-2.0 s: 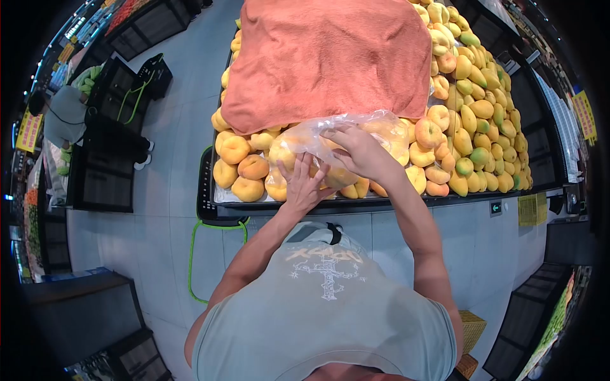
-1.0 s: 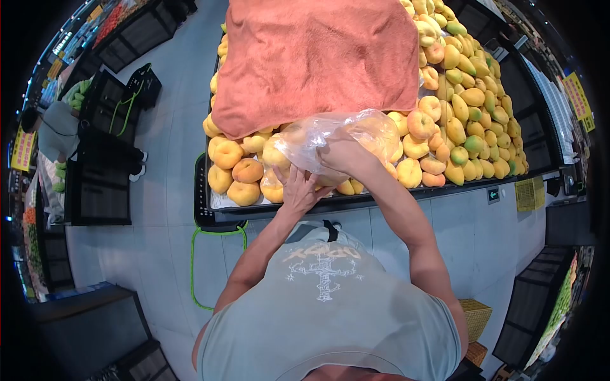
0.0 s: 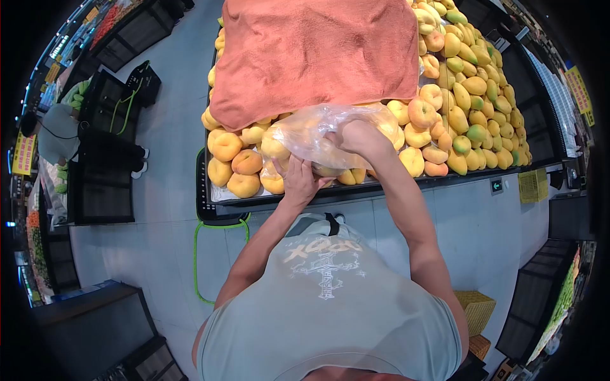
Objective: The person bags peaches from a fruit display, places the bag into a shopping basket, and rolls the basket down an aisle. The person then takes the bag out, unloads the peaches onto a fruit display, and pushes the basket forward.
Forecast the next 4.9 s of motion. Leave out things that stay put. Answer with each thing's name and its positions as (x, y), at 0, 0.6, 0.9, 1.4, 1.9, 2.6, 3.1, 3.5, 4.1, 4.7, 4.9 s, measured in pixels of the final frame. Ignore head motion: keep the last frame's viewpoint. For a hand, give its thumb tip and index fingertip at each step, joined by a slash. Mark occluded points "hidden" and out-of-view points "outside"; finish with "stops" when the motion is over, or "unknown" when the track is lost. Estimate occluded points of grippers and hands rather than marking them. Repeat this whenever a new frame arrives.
clear plastic bag: (324, 140) (323, 142) (322, 133) (317, 132) (317, 127) (320, 131) (317, 139) (320, 140) (322, 147) (320, 154) (319, 149)
yellow-orange flat peach: hidden hidden hidden hidden hidden (332, 134) (408, 147) (407, 152) (417, 157) stops
left hand: (335, 175)/(310, 150) (331, 174)/(309, 146) (327, 173)/(305, 146) (319, 172)/(303, 146) (320, 171)/(297, 151) (322, 168)/(303, 145) (318, 173)/(298, 147) (320, 174)/(302, 149) (328, 184)/(308, 154) (329, 171)/(313, 149) (327, 167)/(309, 146)
right hand: (325, 135)/(338, 135) (350, 134)/(351, 132) (308, 141)/(310, 121) (285, 142)/(287, 125) (302, 122)/(306, 108) (317, 135)/(320, 117) (396, 157)/(420, 131) (395, 162)/(417, 140) (335, 147)/(332, 145) (333, 144)/(336, 137) (334, 160)/(340, 154)

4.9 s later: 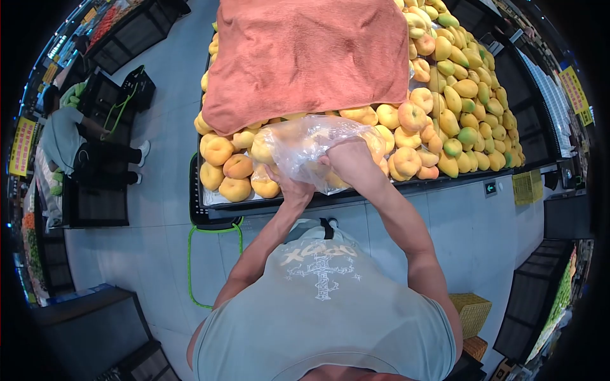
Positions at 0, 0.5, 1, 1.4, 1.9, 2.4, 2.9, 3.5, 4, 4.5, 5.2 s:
clear plastic bag: (311, 152) (312, 156) (307, 157) (302, 159) (307, 161) (310, 166) (319, 165) (310, 164) (306, 156) (308, 154) (308, 152)
red-blushed flat peach: hidden hidden hidden (313, 166) (322, 167) (382, 153) (381, 138) (386, 139) stops
left hand: (318, 171)/(301, 150) (320, 170)/(305, 149) (309, 171)/(298, 154) (306, 172)/(298, 155) (303, 170)/(296, 158) (311, 174)/(301, 153) (309, 178)/(303, 159) (311, 183)/(307, 164) (299, 166)/(294, 148) (299, 171)/(293, 151) (297, 167)/(289, 145)
right hand: (325, 164)/(331, 158) (323, 170)/(330, 168) (302, 159)/(300, 149) (314, 179)/(312, 173) (309, 172)/(320, 161) (370, 176)/(396, 134) (379, 151)/(385, 123) (324, 172)/(317, 171) (325, 169)/(321, 158) (330, 164)/(324, 154) (332, 154)/(328, 143)

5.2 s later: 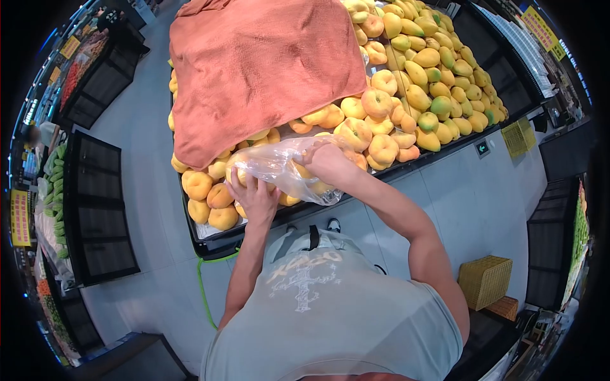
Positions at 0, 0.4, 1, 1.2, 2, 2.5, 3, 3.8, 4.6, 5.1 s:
clear plastic bag: (286, 169) (291, 170) (303, 168) (303, 168) (282, 173) (290, 178) (278, 185) (280, 184) (294, 173) (295, 172)
pale yellow flat peach: (303, 168) (301, 170) (353, 109) (350, 107) stops
golden flat peach: hidden hidden hidden hidden hidden hidden (261, 176) (263, 171) (384, 128) (387, 131)
right hand: (310, 165)/(304, 155) (305, 186)/(306, 160) (349, 111)/(360, 98) (352, 99)/(359, 93) (294, 178)/(283, 173) (276, 175)/(275, 161) (260, 186)/(256, 168) (264, 179)/(262, 160) (389, 129)/(404, 123) (401, 128)/(403, 130)

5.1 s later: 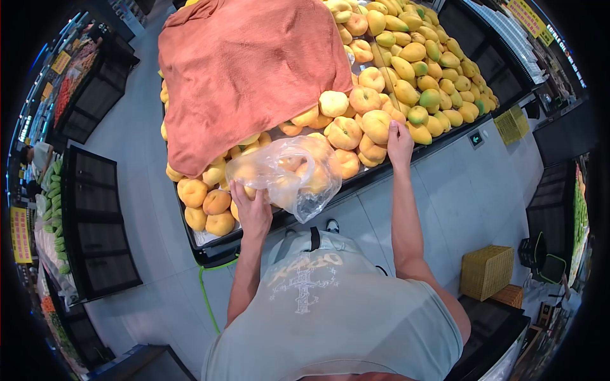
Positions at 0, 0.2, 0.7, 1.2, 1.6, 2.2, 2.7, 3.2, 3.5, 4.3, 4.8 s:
clear plastic bag: (289, 175) (289, 177) (286, 182) (285, 184) (292, 184) (278, 199) (259, 202) (269, 209) (283, 210) (272, 290) (298, 304)
golden flat peach: (377, 127) (376, 127) (389, 134) stops
large yellow flat peach: (243, 174) (244, 175) (252, 179) (248, 177) (255, 174) (264, 196) (323, 167) (321, 145) (335, 149) stops
left hand: (261, 203)/(261, 183) (262, 201)/(261, 185) (266, 203)/(268, 185) (269, 193)/(254, 179) (273, 200)/(265, 189) (259, 208)/(247, 200) (232, 214)/(217, 208) (234, 227)/(224, 219) (247, 236)/(242, 228) (277, 290)/(247, 300) (289, 304)/(285, 298)
right hand: (391, 122)/(394, 124) (382, 130)/(394, 122) (301, 186)/(295, 181) (254, 181)/(254, 172) (259, 186)/(261, 167) (280, 213)/(269, 190) (333, 173)/(332, 150) (327, 138)/(328, 127) (336, 150)/(336, 137) (302, 280)/(295, 281) (315, 318)/(305, 312)

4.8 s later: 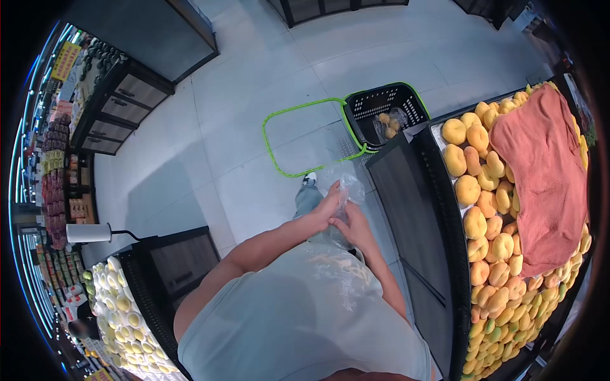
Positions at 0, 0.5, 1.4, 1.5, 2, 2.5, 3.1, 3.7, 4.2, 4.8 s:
clear plastic bag: (345, 198) (334, 174) (306, 166) (305, 153) (312, 155) (319, 139) (351, 125) (392, 105) (416, 89) (436, 78)
black rolling basket with green handle: (385, 116) (372, 106) (375, 105) (375, 102) (373, 98) (387, 96) (406, 85) (435, 75) (448, 66) (464, 61)
left hand: (346, 188)/(340, 182) (305, 170)/(307, 164) (271, 149)/(274, 148) (274, 145)/(277, 144) (286, 131)/(289, 129) (295, 119)/(297, 117) (322, 99)/(324, 99) (364, 81)/(364, 79) (392, 72)/(384, 69) (416, 61)/(409, 58)
right hand: (334, 219)/(339, 207) (337, 190)/(337, 187) (301, 182)/(301, 180) (302, 170)/(303, 168) (296, 152)/(302, 151) (307, 145)/(311, 146) (336, 128)/(340, 127) (377, 103)/(382, 103) (405, 89)/(407, 91) (427, 78)/(428, 81)

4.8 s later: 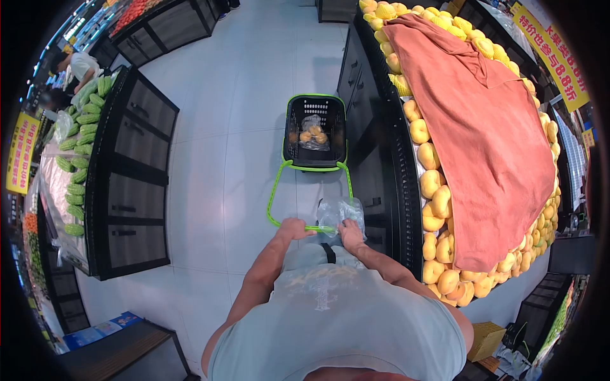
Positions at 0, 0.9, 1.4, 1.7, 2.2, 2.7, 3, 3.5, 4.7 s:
clear plastic bag: (339, 213) (333, 153) (304, 124) (292, 111) (278, 71) (274, 50) (275, 41) (274, 27) (308, 18)
black rolling basket with green handle: (315, 131) (312, 75) (299, 55) (300, 52) (306, 33) (310, 21) (312, 14) (311, 5) (353, 9)
left hand: (315, 234)/(301, 230) (306, 163)/(295, 162) (273, 126)/(265, 127) (262, 118)/(258, 114) (247, 68)/(247, 65) (254, 39)/(255, 36) (259, 30)/(261, 27) (262, 17)/(264, 16) (292, 11)/(293, 12)
right hand: (339, 230)/(340, 226) (332, 168)/(332, 164) (295, 132)/(301, 132) (282, 121)/(289, 121) (262, 75)/(270, 81) (260, 48)/(267, 57) (261, 38)/(267, 47) (262, 23)/(267, 31) (293, 12)/(296, 19)

